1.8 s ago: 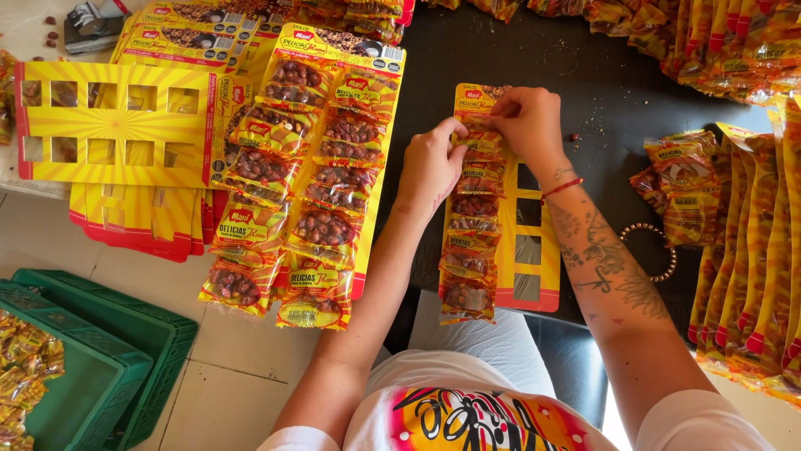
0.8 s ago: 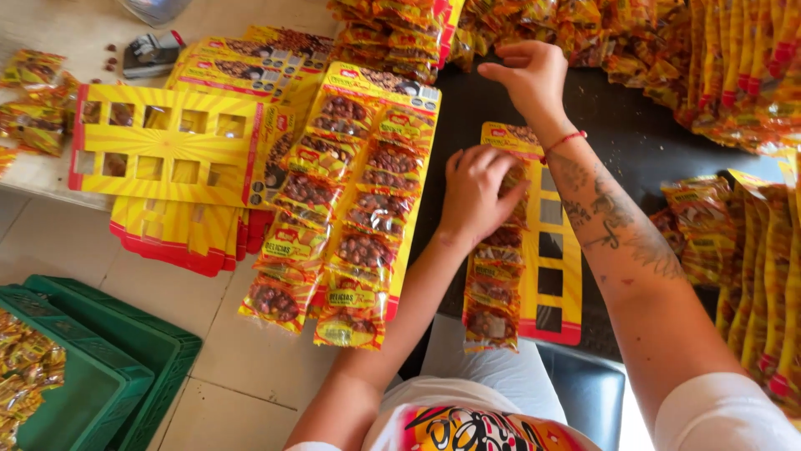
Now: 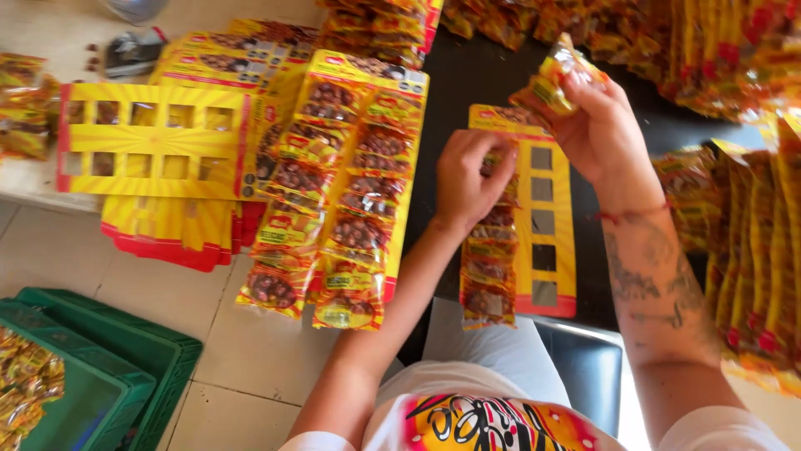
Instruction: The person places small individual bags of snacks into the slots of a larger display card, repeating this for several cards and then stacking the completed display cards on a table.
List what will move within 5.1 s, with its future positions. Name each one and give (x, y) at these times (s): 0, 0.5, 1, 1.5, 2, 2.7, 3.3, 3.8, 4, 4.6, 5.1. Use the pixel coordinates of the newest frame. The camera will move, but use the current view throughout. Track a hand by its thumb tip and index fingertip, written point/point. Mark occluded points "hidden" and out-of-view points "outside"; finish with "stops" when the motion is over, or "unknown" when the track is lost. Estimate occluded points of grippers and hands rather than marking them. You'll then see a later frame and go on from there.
small snack bag: (559, 83) (570, 318) (551, 300) stops
small snack bag: hidden hidden hidden hidden (622, 115) (569, 294) (554, 255) (549, 260) stops
small snack bag: hidden hidden hidden hidden hidden hidden hidden hidden (630, 62) (583, 185) (546, 226)
left hand: (514, 148)/(510, 147) (588, 314)/(574, 284) (539, 271)/(535, 269) (531, 305)/(567, 286) (578, 255)/(564, 207) (570, 279)/(560, 272) (560, 246)/(551, 237) (576, 139)/(563, 138) (592, 110)/(583, 99) (584, 154)/(569, 159) (533, 163)/(542, 162)
right hand: (556, 82)/(551, 78) (573, 299)/(580, 299) (557, 281)/(575, 272) (598, 114)/(609, 105) (639, 121)/(648, 109) (587, 279)/(604, 250) (563, 215)/(574, 199) (608, 92)/(608, 50) (615, 81)/(628, 49) (593, 165)/(597, 154) (561, 164)/(561, 161)

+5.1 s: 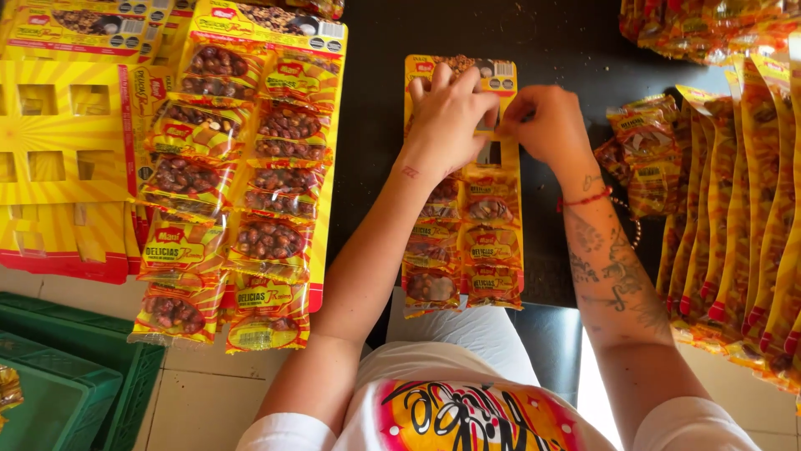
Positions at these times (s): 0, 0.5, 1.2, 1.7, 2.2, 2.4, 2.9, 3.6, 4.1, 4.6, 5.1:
small snack bag: hidden outside (507, 92) (517, 107) (514, 109) (511, 119) (515, 113) (492, 157) stops
left hand: (475, 128)/(484, 126) (457, 61)/(453, 70) (524, 99)/(501, 90) (519, 86)/(515, 86) (520, 84)/(517, 86) (520, 82)/(516, 85) (517, 76)/(515, 79) (479, 126)/(474, 128) (509, 122)/(489, 123) (461, 51)/(457, 49) (451, 56)/(453, 64)
right hand: (509, 124)/(509, 121) outside (501, 118)/(518, 98) (509, 108)/(522, 97) (512, 112)/(517, 90) (516, 106)/(523, 98) (507, 105)/(507, 89) (506, 129)/(516, 134) (540, 31)/(536, 12) (522, 16)/outside (531, 5)/outside

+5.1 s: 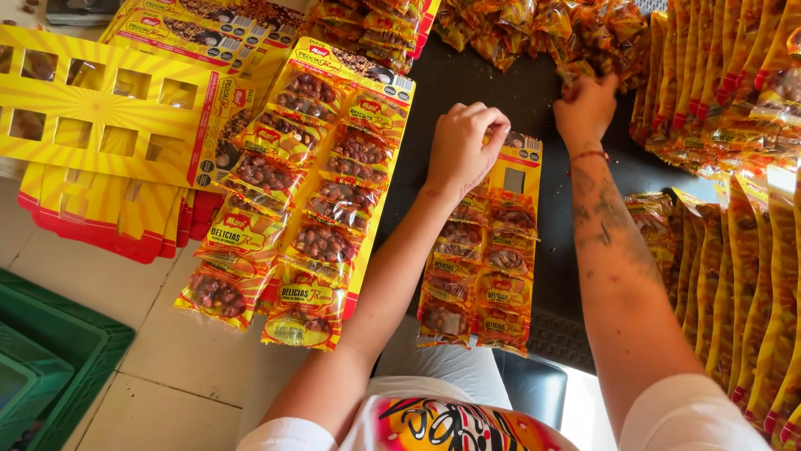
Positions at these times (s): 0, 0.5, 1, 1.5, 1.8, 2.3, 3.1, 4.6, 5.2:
yellow display card with snack bags: (484, 236) (484, 236) (484, 236) (484, 236) (484, 236) (484, 236) (487, 222) (293, 186) (303, 176)
yellow slotted display card: (106, 106) (106, 106) (106, 106) (106, 106) (106, 106) (106, 106) (106, 106) (106, 106) (127, 107)
small snack bag: hidden hidden hidden hidden hidden hidden (470, 171) (265, 85) (289, 74)
small snack bag: (503, 328) (503, 328) (503, 328) (503, 328) (503, 328) (503, 328) (503, 328) (291, 301) (296, 291)
small snack bag: (506, 292) (506, 292) (506, 292) (506, 292) (506, 292) (506, 292) (506, 292) (312, 245) (312, 238)
small snack bag: (509, 257) (509, 257) (509, 257) (509, 257) (509, 257) (509, 257) (509, 257) (321, 195) (328, 187)
small snack bag: (513, 217) (513, 217) (513, 217) (513, 217) (513, 217) (513, 217) (513, 217) (326, 153) (343, 139)
small snack bag: (577, 75) (538, 119) (553, 128) (570, 133) (536, 198) (520, 179) (519, 186) (334, 113) (359, 103)
left hand: (504, 125)/(505, 131) (524, 125)/(526, 131) (531, 122)/(535, 125) (533, 127)/(538, 129) (551, 162)/(551, 153) (507, 148)/(514, 140) (447, 317)/(475, 308) (167, 316)/(172, 224) (188, 172)/(186, 122)
right hand: (561, 101)/(574, 96) (528, 146)/(562, 106) (573, 143)/(579, 147) (605, 134)/(608, 143) (545, 164)/(551, 165) (540, 162)/(550, 154) (580, 234)/(577, 232) (360, 177)/(386, 122) (459, 230)/(462, 203)

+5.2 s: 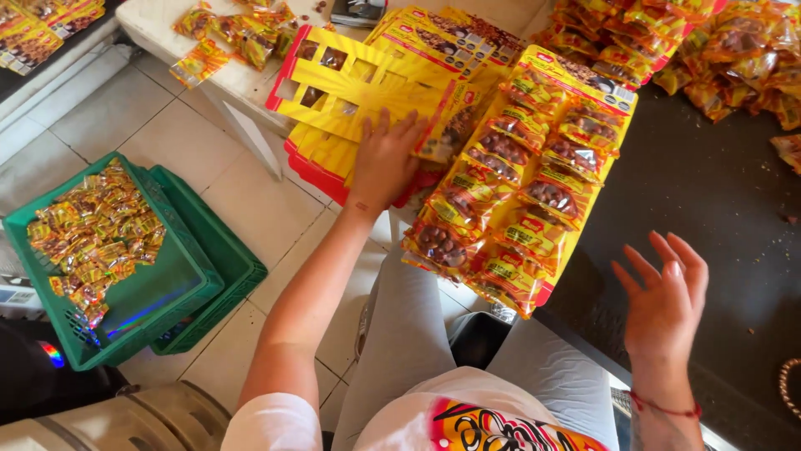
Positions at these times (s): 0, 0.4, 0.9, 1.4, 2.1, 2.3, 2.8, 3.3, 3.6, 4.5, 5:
yellow slotted display card: (369, 94) (296, 168) outside (688, 217) (702, 236) stops
small snack bag: (790, 150) (790, 150) (798, 149) outside (650, 333) (630, 354) (621, 302) (638, 306) (640, 316) (649, 319) (655, 320)
small snack bag: hidden hidden hidden hidden hidden hidden hidden hidden (737, 96) (683, 332) (643, 277)
left hand: (409, 154)/(425, 114) (378, 254)/(364, 221) (724, 421)/outside (647, 356)/(651, 310) (652, 324)/(657, 321) (648, 338)/(643, 335) (615, 273)/(612, 266) (659, 354)/(654, 297) (658, 348)/(660, 301) (670, 332)/(663, 316) (621, 245)/(615, 243)
right hand: (671, 266)/(673, 242) (633, 334)/(798, 298) outside (775, 189)/(792, 173) (711, 362)/(703, 346) (649, 346)/(654, 340) (637, 280)/(651, 281) (702, 156)/(705, 134) (729, 136)/(739, 117) (696, 322)/(737, 326) (662, 270)/(687, 265)

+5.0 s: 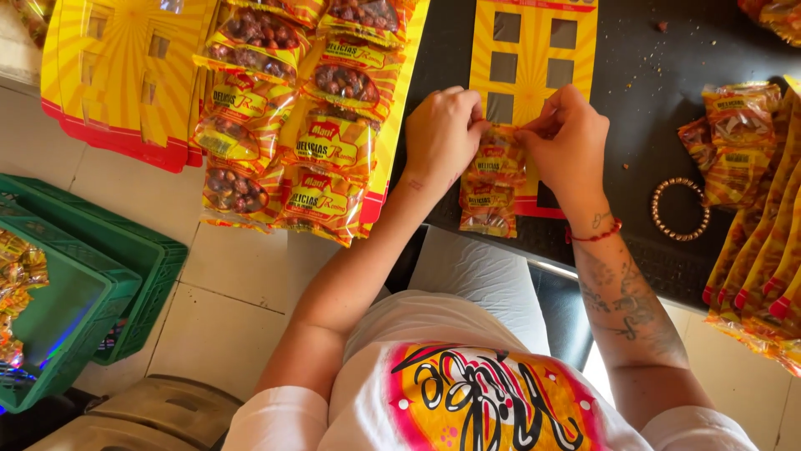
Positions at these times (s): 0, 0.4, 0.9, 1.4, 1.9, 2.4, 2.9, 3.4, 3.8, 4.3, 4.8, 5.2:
small snack bag: (497, 155) (496, 158) (491, 159) (492, 170) (494, 181) stops
small snack bag: hidden hidden outside (517, 153) (500, 115) (502, 134) (499, 132) (502, 139) stops
small snack bag: hidden hidden hidden hidden hidden hidden outside (508, 102) (513, 93) stops
small snack bag: hidden hidden hidden hidden hidden hidden outside outside outside outside (538, 35) (605, 37)
left hand: (482, 121)/(473, 120) (522, 162)/(509, 132) (499, 125)/(495, 108) (513, 130)/(508, 120) (483, 73)/(484, 59) (530, 106)/(496, 113) (516, 83)/(512, 78) (520, 51)/(519, 57) (532, 57)/(506, 62) (529, 25)/outside (515, 25)/(505, 23) (522, 31)/(510, 35)

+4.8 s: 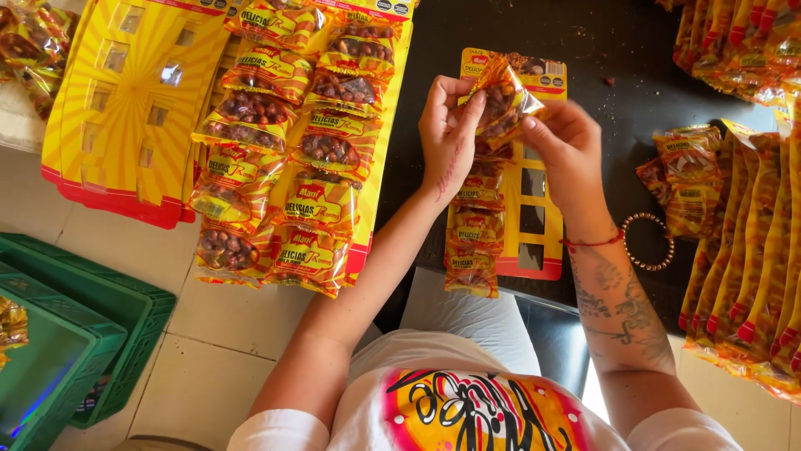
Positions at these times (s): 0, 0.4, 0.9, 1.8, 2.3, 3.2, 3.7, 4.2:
small snack bag: (501, 103) (559, 101) (537, 103) (483, 106) (490, 110) stops
small snack bag: hidden hidden hidden hidden (587, 48) (555, 302) (536, 268) (530, 263)
left hand: (480, 94)/(472, 92) (487, 98)/(477, 102) (516, 112)/(510, 94) (481, 109)/(469, 100) (518, 114)/(511, 89) (560, 292)/(572, 262) (529, 237)/(541, 235) (554, 324)/(560, 255)
right hand: (525, 121)/(538, 122) (589, 102)/(599, 105) (567, 124)/(587, 113) (524, 18)/outside (588, 63)/(621, 40) (565, 283)/(575, 273) (557, 225)/(562, 221) (637, 33)/(633, 18)

